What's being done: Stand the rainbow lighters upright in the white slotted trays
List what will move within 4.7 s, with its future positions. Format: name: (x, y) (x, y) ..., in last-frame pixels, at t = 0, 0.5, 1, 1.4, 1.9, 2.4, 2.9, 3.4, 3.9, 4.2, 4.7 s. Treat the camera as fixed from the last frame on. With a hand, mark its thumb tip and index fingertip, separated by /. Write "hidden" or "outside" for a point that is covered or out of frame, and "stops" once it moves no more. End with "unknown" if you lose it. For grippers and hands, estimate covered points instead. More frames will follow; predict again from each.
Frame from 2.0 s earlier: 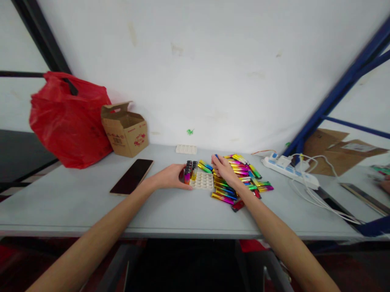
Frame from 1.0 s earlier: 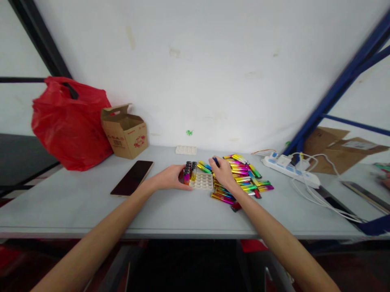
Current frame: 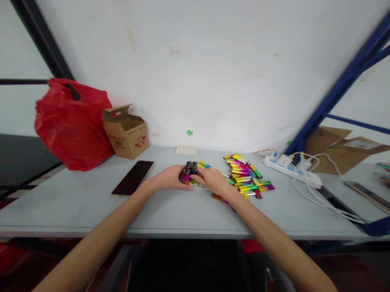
gold rainbow lighter: hidden (234, 157) (234, 159) (220, 159) (212, 162) (210, 168) (204, 166) (194, 178) (191, 180) stops
right hand: (191, 177)/(197, 178) (237, 157)/(237, 156) (230, 159)/(230, 157) (214, 157)/(215, 159) (208, 157)/(208, 166) (208, 159)/(211, 173) (200, 167)/(202, 168) (192, 180)/(197, 179) (205, 167)/(211, 172) (240, 165)/(236, 164) (238, 171)/(236, 170)

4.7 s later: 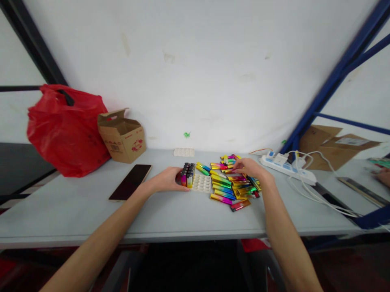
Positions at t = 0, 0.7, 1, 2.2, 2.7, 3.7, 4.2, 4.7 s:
magenta and gold rainbow lighter: (232, 170) (227, 156) (212, 165) (210, 168) (209, 167) (200, 171) (196, 170) (196, 170)
right hand: (235, 172)/(233, 171) (228, 157)/(228, 154) (215, 157)/(214, 155) (202, 165)/(207, 175) (201, 165)/(205, 172) (197, 171)/(203, 174) (205, 165)/(208, 168) (234, 167)/(231, 163)

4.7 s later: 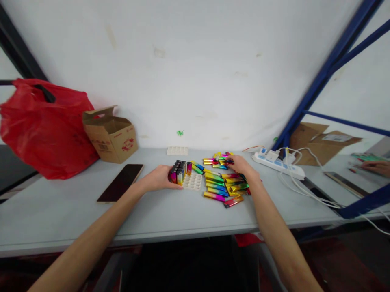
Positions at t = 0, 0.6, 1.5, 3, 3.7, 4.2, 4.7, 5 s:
blue and gold rainbow lighter: (228, 159) (218, 153) (212, 162) (190, 169) stops
green and gold rainbow lighter: hidden hidden hidden hidden hidden (246, 169) (243, 168) (237, 157)
right hand: (228, 165)/(225, 161) (220, 152)/(220, 154) (208, 154)/(214, 166) (189, 173)/(192, 173) (240, 157)/(240, 154) (243, 165)/(245, 165) (239, 169)/(242, 169) (234, 157)/(237, 155)

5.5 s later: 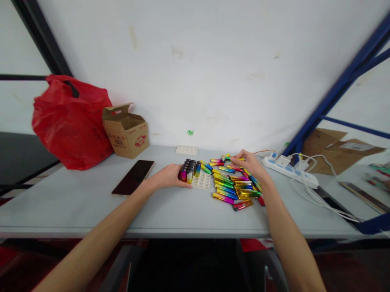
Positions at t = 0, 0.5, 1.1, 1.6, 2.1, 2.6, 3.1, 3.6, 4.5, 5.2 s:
green and gold rainbow lighter: (238, 159) (223, 160) (218, 160) (219, 165) (208, 171) (197, 172) stops
right hand: (232, 159)/(238, 159) (223, 157)/(219, 161) (214, 159)/(214, 165) (211, 163)/(218, 171) (202, 168)/(209, 176) (196, 174)/(200, 173) (217, 163)/(218, 164) (220, 164)/(217, 162) (228, 163)/(228, 159) (221, 152)/(218, 160)

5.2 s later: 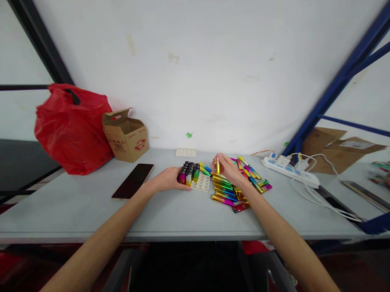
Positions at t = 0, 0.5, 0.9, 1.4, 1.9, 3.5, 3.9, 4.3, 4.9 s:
gold rainbow lighter: (218, 165) (218, 163) (217, 164) (198, 177) (195, 177) stops
blue and gold rainbow lighter: hidden hidden hidden hidden hidden (254, 168) (250, 159) (238, 155) (213, 166)
right hand: (219, 154)/(217, 162) (213, 159)/(220, 170) (210, 160)/(214, 169) (199, 173)/(204, 179) (193, 179)/(198, 176) (252, 171)/(253, 169) (250, 155)/(249, 153) (231, 152)/(233, 161) (209, 165)/(211, 173)

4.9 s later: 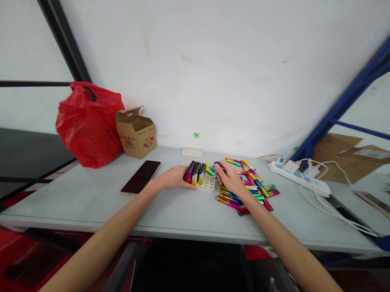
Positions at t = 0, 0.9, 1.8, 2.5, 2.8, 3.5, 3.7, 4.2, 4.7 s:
blue and gold rainbow lighter: (220, 166) (200, 177) stops
magenta and gold rainbow lighter: (272, 193) (272, 193) (272, 193) (277, 194) (284, 193) (229, 154) (223, 161) (219, 162) (212, 169)
right hand: (215, 166)/(217, 173) (198, 181)/(205, 183) (269, 182)/(269, 182) (278, 198)/(274, 195) (287, 198)/(285, 193) (225, 148)/(224, 158) (214, 157)/(222, 168) (214, 161)/(214, 167) (208, 171)/(212, 175)

